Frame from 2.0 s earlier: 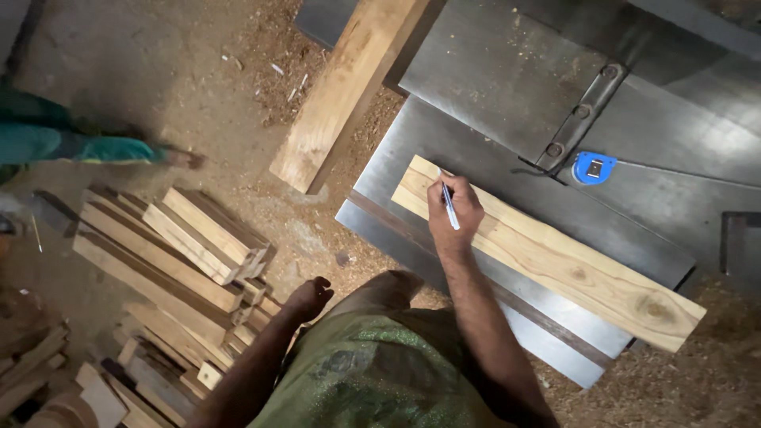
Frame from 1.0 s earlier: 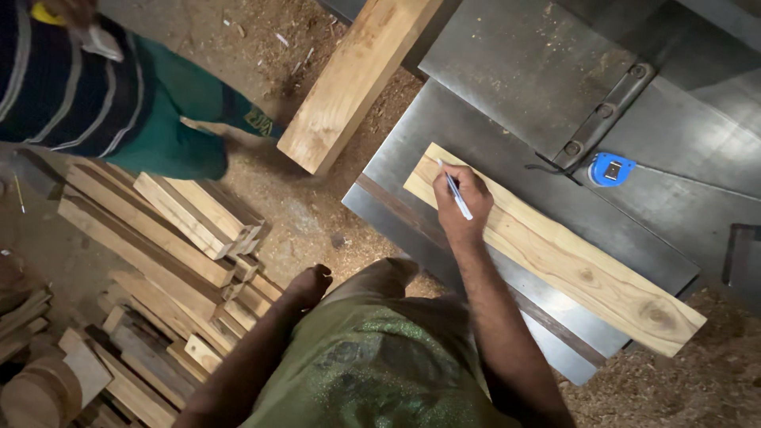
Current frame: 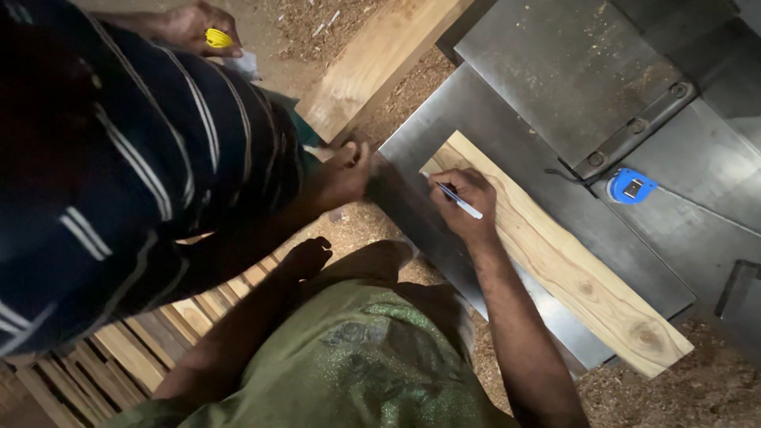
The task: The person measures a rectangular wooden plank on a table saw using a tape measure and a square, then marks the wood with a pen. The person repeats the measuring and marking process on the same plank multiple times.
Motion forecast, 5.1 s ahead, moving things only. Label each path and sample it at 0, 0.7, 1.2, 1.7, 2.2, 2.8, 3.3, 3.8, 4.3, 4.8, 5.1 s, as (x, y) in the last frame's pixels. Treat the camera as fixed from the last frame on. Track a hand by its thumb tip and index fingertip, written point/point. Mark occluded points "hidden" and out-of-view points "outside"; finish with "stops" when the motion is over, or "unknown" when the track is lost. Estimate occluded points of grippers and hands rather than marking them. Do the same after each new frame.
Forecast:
blue and white pen: (458, 200) (457, 198) (458, 196) (463, 192) (466, 190) (473, 189) (464, 191) (452, 201) stops
left hand: (342, 168)/(362, 173) (360, 195)/(369, 181) (350, 188)/(365, 181) (347, 190)/(363, 182) (352, 193)/(363, 185) (352, 195)/(359, 186) (355, 197)/(362, 186) (357, 193)/(362, 184) (355, 189)/(361, 182) (349, 167)/(357, 145) (359, 157)/(385, 149)
right hand: (435, 185)/(436, 179) (437, 183)/(436, 177) (437, 175)/(442, 173) (448, 169)/(451, 164) (454, 166)/(458, 158) (467, 160)/(472, 160) (452, 165)/(457, 161) (428, 182)/(428, 177) stops

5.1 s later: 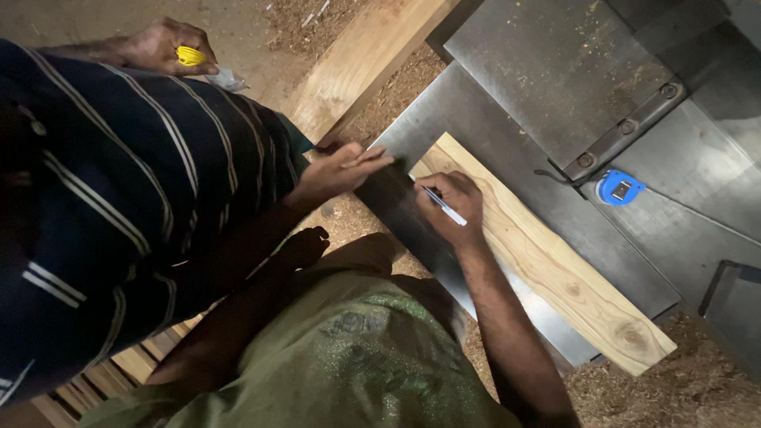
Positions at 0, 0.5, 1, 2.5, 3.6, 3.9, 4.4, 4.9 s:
blue and white pen: (444, 204) (466, 190) (500, 216) (667, 101) (620, 271) (639, 365) hidden hidden
left hand: (354, 157)/(380, 150) (333, 180)/(357, 167) (340, 178)/(358, 170) (514, 178)/outside (405, 183)/(448, 193) (352, 113)/(365, 120) (526, 172)/(512, 185) (433, 147)/(427, 134)
right hand: (421, 188)/(422, 184) (462, 164)/(465, 163) (496, 193)/(501, 179) (582, 51)/outside (608, 268)/(606, 263) (669, 328)/(659, 324) (621, 205)/(609, 206) (581, 188)/(567, 189)

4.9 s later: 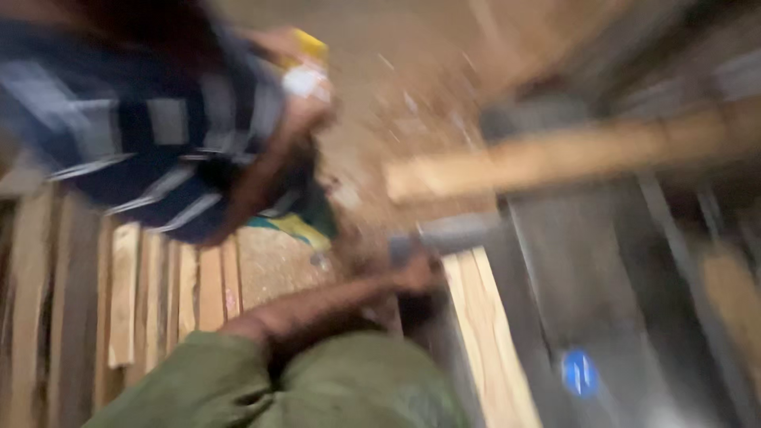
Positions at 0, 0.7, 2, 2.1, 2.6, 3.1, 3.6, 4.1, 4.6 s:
pale knotted wooden plank: (491, 351) (519, 352) (556, 383) (554, 375) (554, 375) (500, 343) (489, 303) (536, 367) (561, 342)
blue and white pen: hidden outside (524, 374) (515, 351) (508, 415) outside outside outside outside
left hand: (450, 266)/(448, 255) (443, 244)/(450, 229) (417, 227)/(413, 222) (413, 230)/(410, 224) (443, 301)/(421, 318) (470, 315)/(459, 313) (476, 310)/(468, 292) (495, 370)/(556, 353) (575, 352)/(580, 310)
right hand: (547, 356)/(534, 352) outside (526, 357)/(537, 363) (518, 332)/(542, 336) (484, 403)/(541, 402) outside (432, 420)/outside outside outside

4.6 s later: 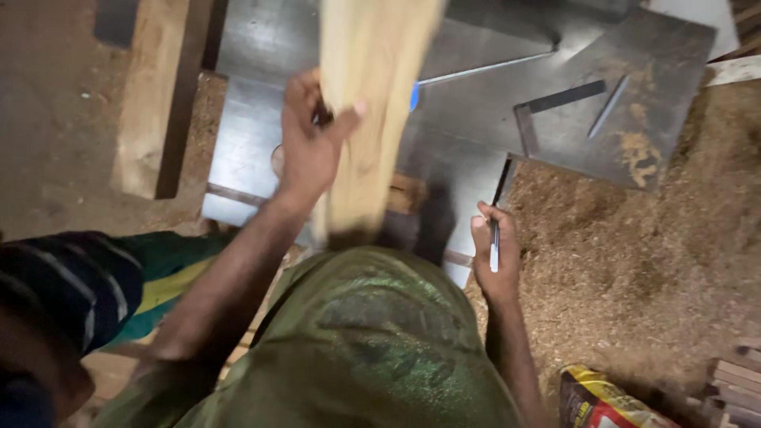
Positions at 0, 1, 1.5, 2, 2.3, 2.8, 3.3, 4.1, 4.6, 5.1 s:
pale knotted wooden plank: (369, 107) (362, 169) (352, 172) (365, 173) (343, 165) (421, 142) (389, 188) (398, 168) stops
blue and white pen: (493, 241) (510, 233) (501, 214) (359, 175) (305, 162) (470, 147) (467, 194) (541, 283) (566, 230) (560, 224)
blue tape measure: (413, 95) (413, 95) (396, 99) (276, 190) (191, 235) (185, 188) (214, 187) (416, 187) (416, 192) (410, 189)
left hand: (361, 107)/(333, 75) (388, 203)/(386, 203) (408, 116)/(395, 83) (306, 173)/(314, 175) (217, 210)/(228, 213) (226, 171)/(232, 180) (241, 176)/(236, 175) (420, 182)/(416, 182) (412, 189)/(408, 182) (411, 185)/(404, 178)
right hand: (476, 223)/(483, 209) (499, 210)/(505, 210) (484, 206)/(503, 186) (345, 169)/(346, 143) (302, 169)/(300, 125) (442, 132)/(480, 120) (452, 192)/(446, 193) (539, 259)/(535, 273) (556, 211)/(564, 217) (555, 203)/(562, 207)

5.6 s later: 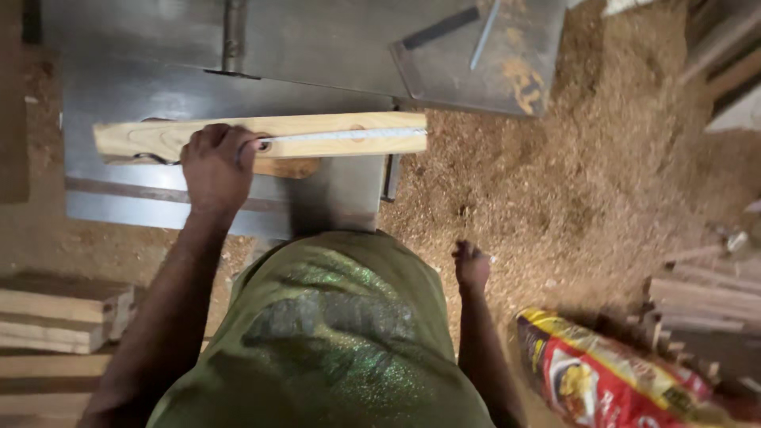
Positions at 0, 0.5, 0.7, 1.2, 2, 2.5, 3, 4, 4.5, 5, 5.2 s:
blue and white pen: (489, 258) (451, 328) (453, 309) (505, 233) (453, 164) (448, 163) (444, 162) (421, 158) (394, 158) (440, 171) (435, 156)
blue tape measure: (241, 147) (214, 145) (222, 134) (237, 154) (229, 153) (228, 153) (227, 153) (221, 153) (216, 167) (266, 156) (251, 160)
left hand: (256, 145)/(251, 140) (228, 151)/(229, 150) (227, 142)/(225, 141) (254, 146)/(248, 141) (250, 154)/(244, 146) (250, 152)/(244, 145) (248, 151)/(245, 145) (236, 143)/(242, 139) (233, 153)/(231, 150) (275, 157)/(270, 149) (260, 162)/(257, 153)
right hand: (466, 241)/(457, 244) (437, 314)/(434, 317) (437, 296)/(435, 297) (476, 212)/(475, 210) (414, 156)/(417, 153) (408, 154)/(413, 150) (408, 152)/(410, 146) (389, 150)/(393, 146) (368, 150)/(375, 147) (422, 140)/(428, 133) (412, 131)/(420, 132)

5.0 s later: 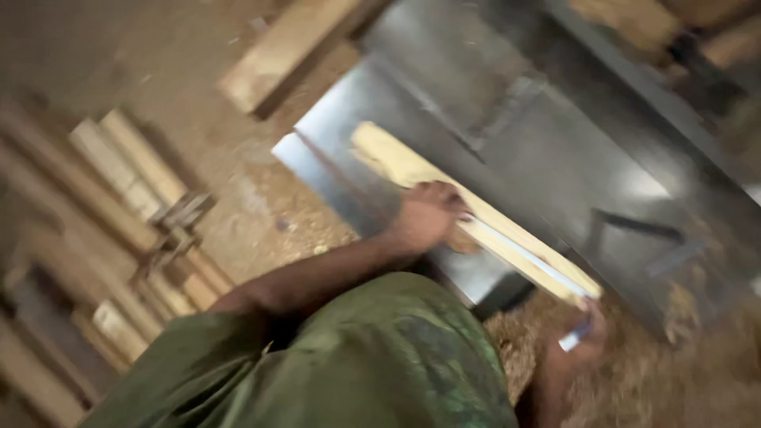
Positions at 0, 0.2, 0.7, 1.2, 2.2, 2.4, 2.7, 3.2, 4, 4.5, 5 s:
pale knotted wooden plank: (470, 212) (470, 212) (470, 212) (470, 212) (453, 207) (429, 212) (420, 214) (421, 200) (436, 180) (458, 198) (457, 200)
blue and white pen: (575, 335) (577, 319) (585, 301) (584, 334) (563, 305) (520, 336) (505, 326) (557, 276) (580, 256) (538, 312) (569, 325)
blue tape measure: (445, 210) (436, 208) (374, 165) (370, 153) (353, 134) (317, 129) (309, 150) (307, 113) (334, 105) (348, 136) (379, 183)
left hand: (452, 217)/(452, 207) (443, 215)/(446, 207) (382, 170)/(383, 161) (386, 159)/(385, 150) (372, 131)/(365, 131) (336, 128)/(327, 129) (328, 143)/(320, 149) (321, 108)/(318, 110) (350, 102)/(346, 105) (365, 137)/(363, 132) (395, 189)/(393, 182)
right hand: (581, 301)/(585, 296) (576, 286)/(575, 288) (578, 269)/(595, 266) (577, 302)/(585, 301) (531, 282)/(565, 272) (504, 302)/(541, 298) (497, 299)/(529, 308) (544, 252)/(564, 266) (574, 238)/(577, 245) (541, 286)/(555, 301) (567, 298)/(584, 312)

